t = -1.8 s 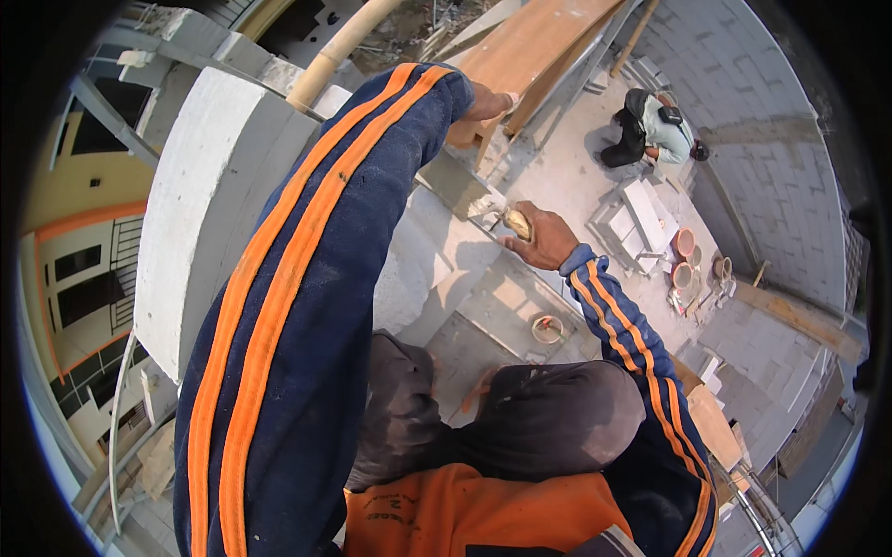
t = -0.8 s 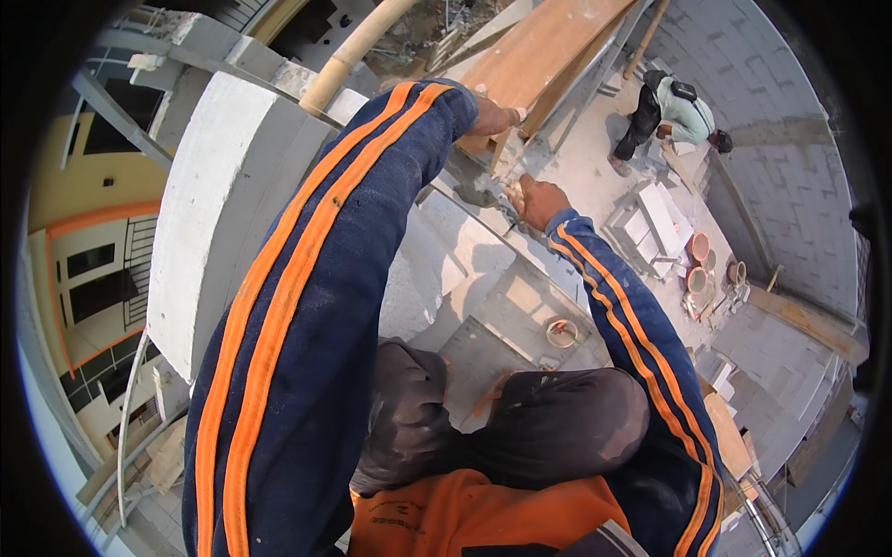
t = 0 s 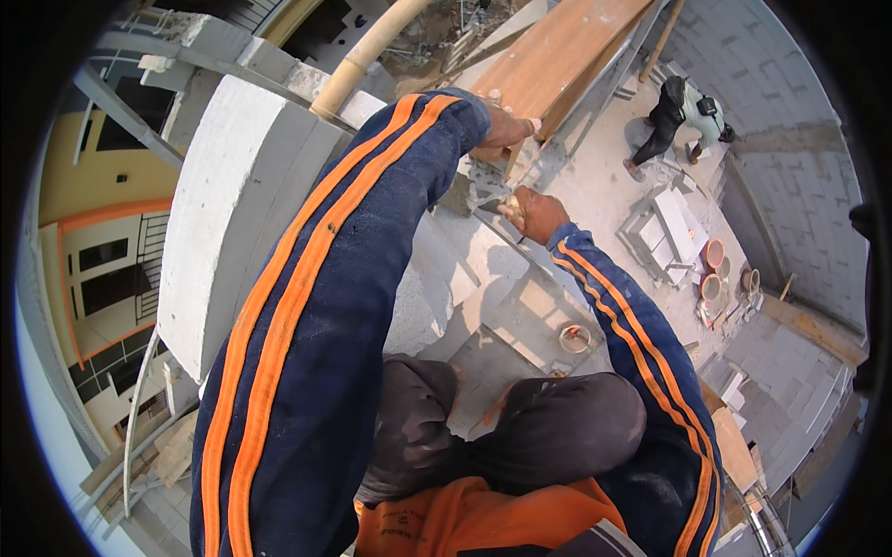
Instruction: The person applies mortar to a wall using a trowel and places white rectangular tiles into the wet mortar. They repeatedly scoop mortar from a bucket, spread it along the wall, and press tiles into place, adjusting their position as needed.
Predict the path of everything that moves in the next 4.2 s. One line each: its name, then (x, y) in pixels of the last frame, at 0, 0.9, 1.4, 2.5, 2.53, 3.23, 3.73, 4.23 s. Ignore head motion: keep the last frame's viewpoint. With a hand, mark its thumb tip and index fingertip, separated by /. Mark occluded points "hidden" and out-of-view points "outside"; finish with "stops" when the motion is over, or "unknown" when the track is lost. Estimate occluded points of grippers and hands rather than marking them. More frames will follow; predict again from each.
metal trowel with wooden handle: (471, 199) (484, 188) (474, 189) (486, 189) (492, 187) (479, 183) (488, 180) (473, 192)
right hand: (508, 204)/(528, 198) (511, 198)/(532, 191) (508, 196)/(529, 191) (519, 199)/(540, 194) (523, 197)/(545, 193) (507, 194)/(528, 186) (514, 190)/(534, 184) (509, 202)/(532, 191)

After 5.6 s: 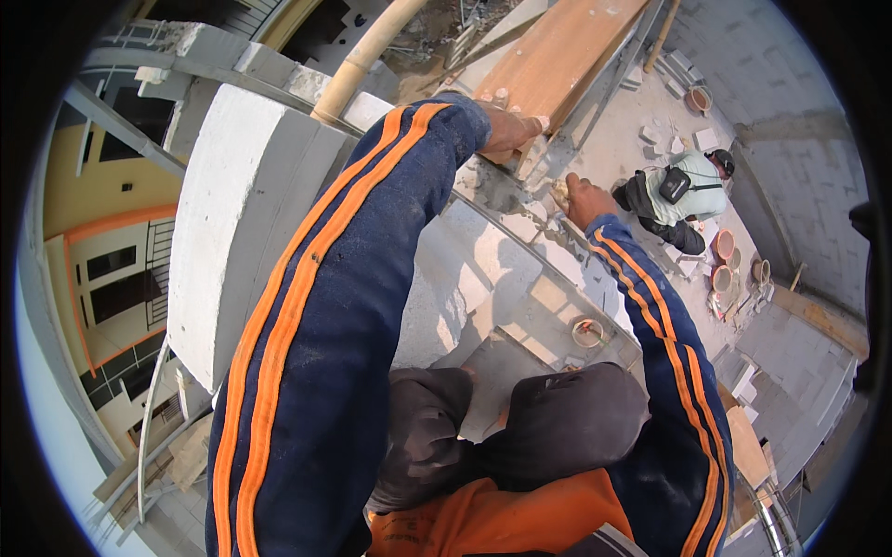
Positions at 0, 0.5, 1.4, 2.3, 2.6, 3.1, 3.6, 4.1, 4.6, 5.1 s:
metal trowel with wooden handle: (524, 191) (505, 193) (508, 187) (493, 194) (491, 195) (498, 187) (514, 182) (517, 181) (524, 187) (504, 179)
left hand: (540, 136)/(524, 128) (538, 131)/(525, 136) (545, 129)/(523, 123) (537, 122)/(523, 124) (542, 124)/(524, 123) (541, 141)/(527, 126) (544, 133)/(528, 122) (551, 127)/(531, 119) (545, 124)/(532, 113) (554, 117)/(529, 109)
right hand: (543, 203)/(564, 195) (551, 202)/(566, 191) (545, 210)/(558, 196) (549, 198)/(557, 183) (543, 204)/(548, 189) (533, 203)/(546, 193) (536, 200)/(554, 193) (539, 194)/(556, 187) (543, 203)/(560, 193) (540, 201)/(551, 193)

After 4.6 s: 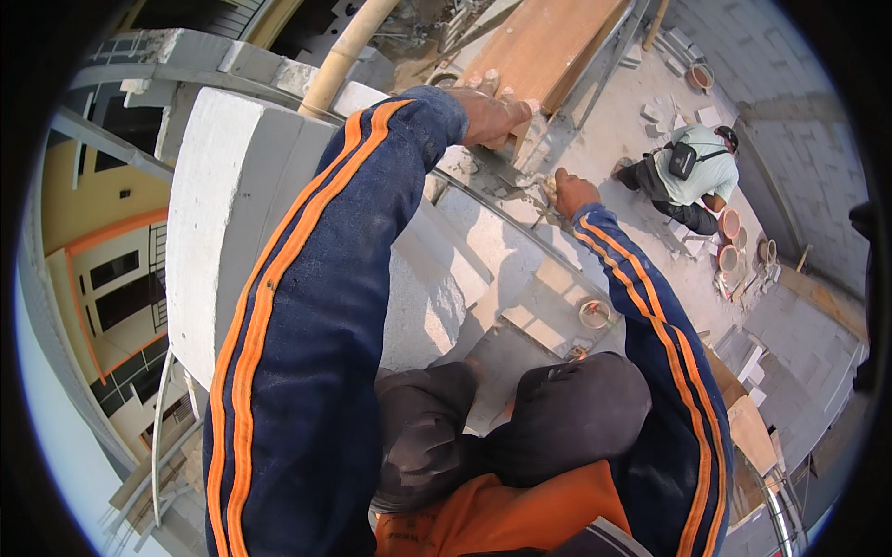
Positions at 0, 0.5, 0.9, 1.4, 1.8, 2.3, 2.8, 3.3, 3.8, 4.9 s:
metal trowel with wooden handle: (516, 178) (494, 171) (493, 156) (518, 194) (545, 183) (544, 197) (550, 207) (501, 159) (522, 172) (535, 167)
left hand: (530, 117)/(517, 104) (540, 111)/(513, 100) (554, 113)/(511, 90) (552, 114)/(515, 95) (546, 108)/(514, 105) (555, 103)/(515, 90) (564, 112)/(527, 96) (570, 100)/(533, 88) (558, 104)/(540, 102) (546, 93)/(525, 89)
right hand: (537, 194)/(554, 183) (532, 194)/(545, 184) (540, 192)/(535, 169) (567, 223)/(562, 213) (581, 240)/(580, 223) (577, 248)/(578, 232) (570, 236)/(578, 247) (498, 167)/(511, 188) (550, 192)/(566, 209) (580, 203)/(588, 214)

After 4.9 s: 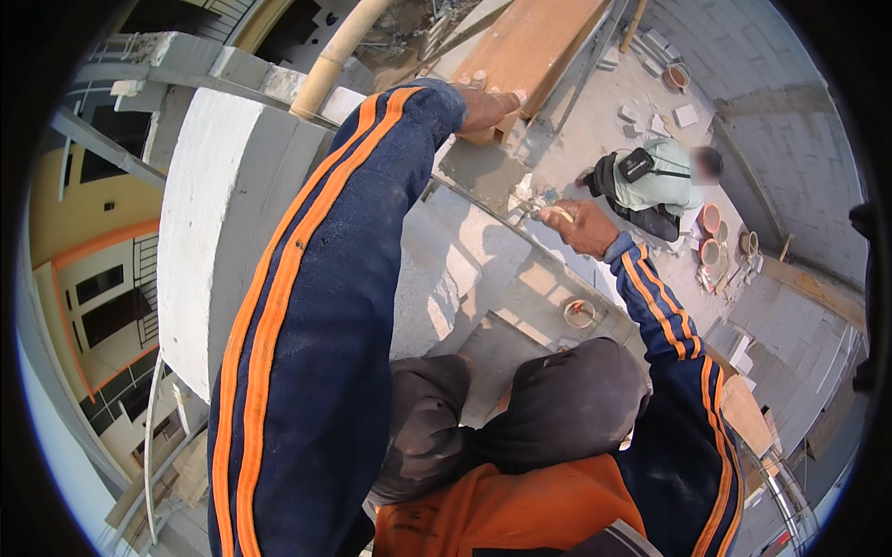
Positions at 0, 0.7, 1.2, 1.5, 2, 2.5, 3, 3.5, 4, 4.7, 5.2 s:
metal trowel with wooden handle: (502, 182) (517, 192) (468, 173) (490, 178) (566, 193) (511, 173) (477, 174) (476, 178) (480, 162) (469, 156) (477, 164)
right hand: (544, 215)/(553, 224) (545, 242)/(556, 226) (481, 195)/(490, 207) (510, 198)/(509, 214) (587, 247)/(591, 234) (559, 230)/(566, 211) (505, 204)/(523, 190) (488, 195)/(509, 185) (488, 185)/(509, 177) stops

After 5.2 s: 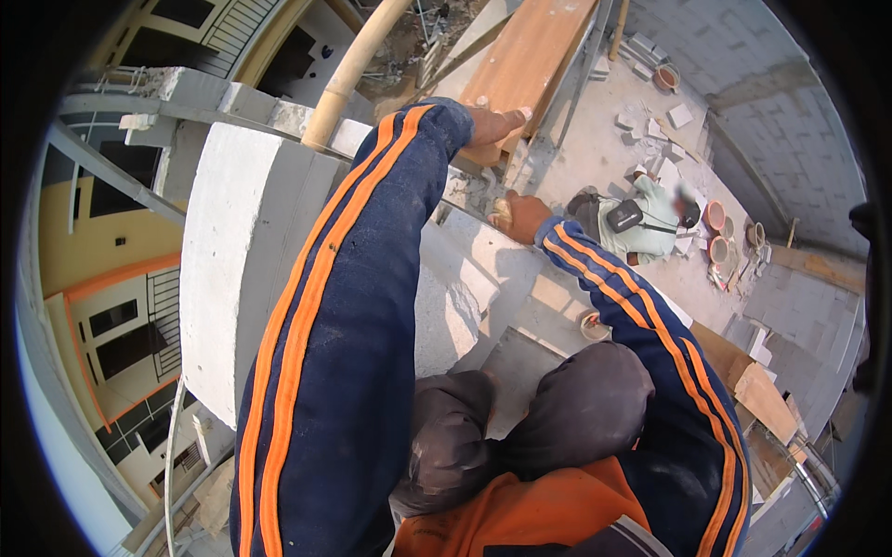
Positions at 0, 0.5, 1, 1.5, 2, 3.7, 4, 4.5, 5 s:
metal trowel with wooden handle: (478, 199) (476, 189) (481, 194) (471, 203) (486, 193) (514, 197) (519, 203) (498, 198) (495, 194)
left hand: (516, 124)/(490, 137) (520, 140)/(498, 144) (514, 135)/(498, 149) (536, 123)/(498, 141) (519, 123)/(492, 138) (526, 125)/(495, 135) (529, 125)/(496, 135) (518, 126)/(491, 141) (528, 123)/(494, 137)
right hand: (496, 216)/(510, 203) (505, 216)/(514, 202) (512, 227)/(522, 212) (500, 215)/(514, 203) (511, 218)/(525, 206) (537, 208)/(548, 225) (542, 216)/(556, 235) (542, 225)/(549, 212) (527, 219)/(525, 211)

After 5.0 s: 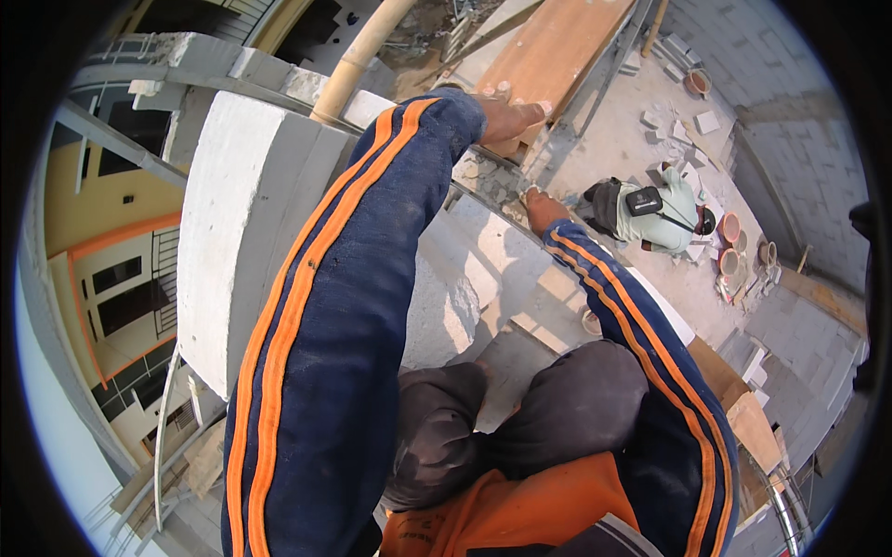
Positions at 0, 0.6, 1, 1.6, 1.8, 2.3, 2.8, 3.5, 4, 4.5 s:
metal trowel with wooden handle: (507, 181) (493, 171) (492, 201) (529, 219) (582, 202) (722, 367) (599, 510) (567, 468) (561, 502) (661, 456)
left hand: (548, 114)/(510, 123) (549, 116)/(503, 122) (553, 120)/(501, 119) (525, 111)/(484, 90) (513, 108)/(476, 86) (462, 93)/(459, 83) (442, 81)/(448, 68) (434, 85)/(454, 88) (426, 96)/(444, 83) (468, 105)/(481, 103)
right hand: (537, 210)/(536, 201) (530, 213)/(524, 200) (530, 222)/(517, 202) (577, 258)/(568, 239) (607, 264)/(610, 240) (691, 417)/(691, 414) (580, 537)/(579, 539) (563, 476)/(560, 476) (566, 515)/(558, 510) (639, 499)/(633, 492)

